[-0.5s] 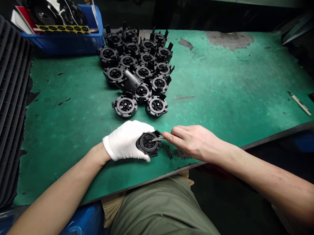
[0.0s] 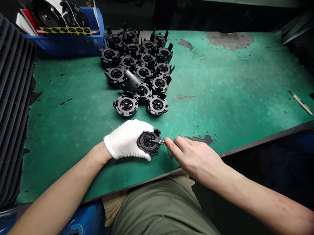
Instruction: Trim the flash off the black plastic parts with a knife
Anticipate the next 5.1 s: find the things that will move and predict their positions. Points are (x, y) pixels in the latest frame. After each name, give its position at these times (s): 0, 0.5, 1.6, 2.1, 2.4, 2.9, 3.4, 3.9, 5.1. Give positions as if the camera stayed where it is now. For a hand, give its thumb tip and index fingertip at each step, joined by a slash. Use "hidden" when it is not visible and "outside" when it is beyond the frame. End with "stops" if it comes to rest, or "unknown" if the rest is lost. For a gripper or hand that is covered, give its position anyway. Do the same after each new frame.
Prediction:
small metal trimming knife: (160, 142) (158, 143) (158, 146) (163, 157) (166, 144) (163, 142) (162, 142) (163, 143) (170, 144)
left hand: (151, 161)/(154, 133) (151, 161)/(150, 132) (150, 156)/(153, 125) (158, 155)/(156, 123) (160, 160)/(149, 130) (161, 161)/(152, 130) (162, 159)/(157, 128) (162, 159)/(156, 129) (149, 151)/(154, 119)
right hand: (181, 148)/(167, 139) (182, 154)/(166, 142) (177, 149)/(165, 144) (174, 159)/(167, 150) (173, 148)/(169, 141) (169, 147)/(166, 138) (174, 150)/(168, 141) (177, 151)/(168, 142) (176, 148)/(176, 151)

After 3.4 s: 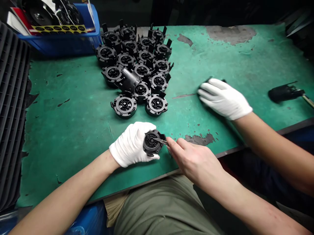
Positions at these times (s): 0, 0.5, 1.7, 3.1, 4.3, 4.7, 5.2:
small metal trimming knife: (162, 142) (163, 143) (171, 144) (162, 137) (161, 137) (160, 137) (160, 139)
left hand: (162, 159)/(157, 128) (163, 159)/(156, 129) (150, 151)/(153, 119) (151, 156)/(153, 126) stops
right hand: (175, 150)/(168, 140) (177, 151)/(169, 142) (177, 148)/(176, 151) (173, 137)/(167, 134) (173, 136)/(167, 134) (173, 134)/(164, 131) (175, 140)/(166, 136)

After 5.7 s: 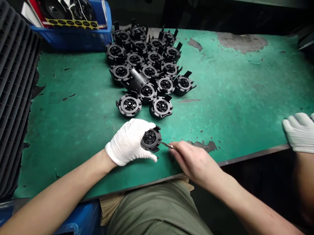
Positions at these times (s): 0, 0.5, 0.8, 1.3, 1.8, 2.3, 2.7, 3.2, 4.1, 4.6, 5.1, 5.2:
small metal trimming knife: (168, 146) (167, 144) (165, 146) (164, 145) (164, 142) (169, 142) (168, 142) (168, 141) (170, 138) (165, 136) (160, 138) (160, 138)
left hand: (159, 164)/(155, 126) (160, 162)/(155, 124) (161, 161)/(155, 125) (159, 161)/(157, 127) (159, 163)/(158, 127) (152, 155)/(158, 127) (152, 156)/(158, 131) (153, 155)/(158, 132) (151, 143)/(150, 119) (149, 143)/(154, 123) (146, 158)/(153, 125) (146, 157)/(153, 125)
right hand: (174, 151)/(170, 147) (171, 149)/(166, 144) (172, 151)/(167, 141) (175, 149)/(169, 145) (176, 147)/(169, 140) (176, 146)/(170, 141) (177, 145)/(173, 141) (178, 144)/(173, 142) (174, 142)/(167, 134) (171, 139)/(166, 134) (168, 141)/(163, 135) (168, 142)/(163, 134)

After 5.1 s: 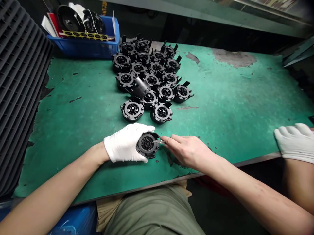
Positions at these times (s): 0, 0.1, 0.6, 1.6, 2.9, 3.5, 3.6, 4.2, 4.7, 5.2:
round black plastic part: (148, 144) (148, 144) (148, 144) (150, 144) (155, 144) (150, 143) stops
small metal trimming knife: (160, 142) (160, 142) (160, 143) (161, 150) hidden (168, 138) (168, 139) (164, 144) (162, 145) (162, 148)
left hand: (146, 161)/(154, 129) (146, 160)/(154, 130) (148, 160)/(154, 132) (152, 161)/(157, 129) (159, 162)/(160, 135) (151, 159)/(159, 126) (152, 161)/(155, 125) (150, 155)/(154, 129) stops
right hand: (168, 145)/(163, 139) (168, 146)/(163, 139) (175, 145)/(164, 140) (170, 156)/(165, 146) unknown

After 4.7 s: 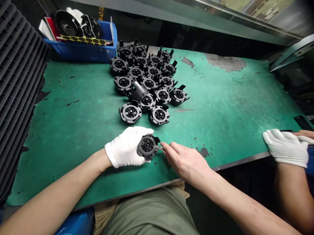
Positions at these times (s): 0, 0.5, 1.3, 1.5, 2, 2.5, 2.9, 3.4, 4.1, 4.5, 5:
small metal trimming knife: (159, 148) (160, 150) (162, 146) (160, 147) (160, 146) (158, 145) (159, 145) (160, 150) (159, 147) (158, 146) (167, 150)
left hand: (149, 157)/(152, 132) (148, 156)/(152, 132) (145, 156)/(155, 129) (148, 163)/(155, 130) (149, 163)/(155, 131) (149, 163)/(155, 131) (152, 163)/(152, 133) (157, 164)/(150, 134) (154, 158)/(151, 133) (153, 156)/(152, 132) (145, 158)/(156, 130)
right hand: (168, 152)/(163, 145) (170, 154)/(163, 148) (168, 149)/(164, 143) (166, 150)/(163, 143) (174, 149)/(164, 146) (173, 147)/(163, 143) (169, 147)/(164, 144) (165, 155)/(163, 148) (168, 151)/(165, 150) (165, 151)/(162, 148) (173, 154)/(167, 149)

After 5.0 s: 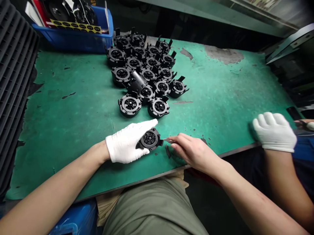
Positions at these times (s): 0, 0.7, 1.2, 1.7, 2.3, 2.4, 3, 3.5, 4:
round black plastic part: (150, 139) (151, 138) (151, 138) (153, 138) (144, 142) (148, 139) (148, 139) (150, 142) (150, 143)
small metal trimming knife: (168, 140) (162, 138) (165, 134) (158, 168) (178, 140) (180, 134) (176, 126) (177, 121) (162, 133)
left hand: (146, 149)/(156, 121) (150, 154)/(158, 122) (149, 152)/(156, 124) (150, 146)/(155, 122) (139, 151)/(133, 122) (141, 152)/(127, 124) (152, 143)/(134, 120) (156, 156)/(146, 126) (158, 156)/(145, 124)
right hand: (173, 144)/(168, 140) (166, 140)/(166, 139) (170, 138)/(166, 135) (166, 166)/(161, 166) (180, 146)/(170, 139) (181, 140)/(172, 135) (179, 130)/(171, 124) (180, 127)/(173, 120) (171, 134)/(163, 129)

